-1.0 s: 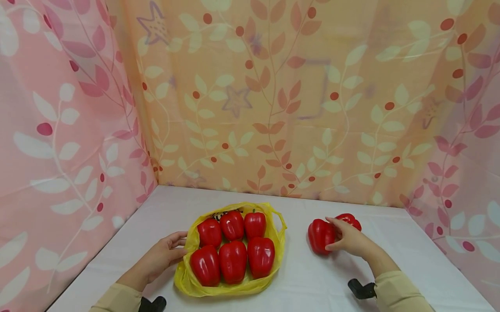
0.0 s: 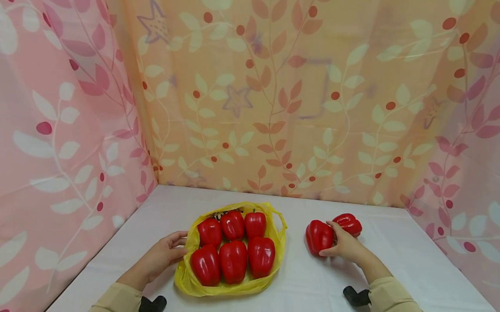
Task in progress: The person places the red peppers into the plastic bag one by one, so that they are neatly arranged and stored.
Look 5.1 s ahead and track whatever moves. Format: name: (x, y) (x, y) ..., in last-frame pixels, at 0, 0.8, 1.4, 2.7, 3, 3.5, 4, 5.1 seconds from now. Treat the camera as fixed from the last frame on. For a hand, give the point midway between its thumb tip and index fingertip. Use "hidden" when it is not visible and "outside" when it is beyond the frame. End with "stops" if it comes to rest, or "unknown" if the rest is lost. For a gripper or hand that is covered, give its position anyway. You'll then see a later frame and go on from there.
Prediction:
red bell pepper: (320, 237) (319, 236) (310, 217) (255, 211) (244, 213) (232, 218) (227, 221) (226, 225)
right hand: (323, 239) (323, 238) (313, 219) (255, 212) (244, 214) (232, 220) stops

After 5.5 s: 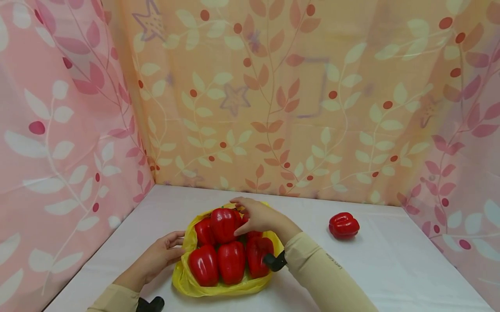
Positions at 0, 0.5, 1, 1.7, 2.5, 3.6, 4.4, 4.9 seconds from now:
right hand: (230, 219) (240, 213) (261, 211) (300, 210) (331, 211) (350, 219) (346, 221) (340, 223)

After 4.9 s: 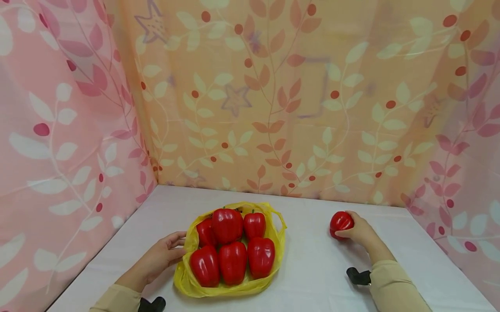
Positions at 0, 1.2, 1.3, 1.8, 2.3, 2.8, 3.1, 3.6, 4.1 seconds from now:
red bell pepper: (342, 225) (343, 221) (342, 220) (328, 213) (298, 203) (272, 208) (261, 212) (252, 220) (250, 223)
right hand: (342, 224) (345, 223) (343, 221) (328, 213) (299, 204) (271, 210) (260, 213) (251, 221) (248, 223)

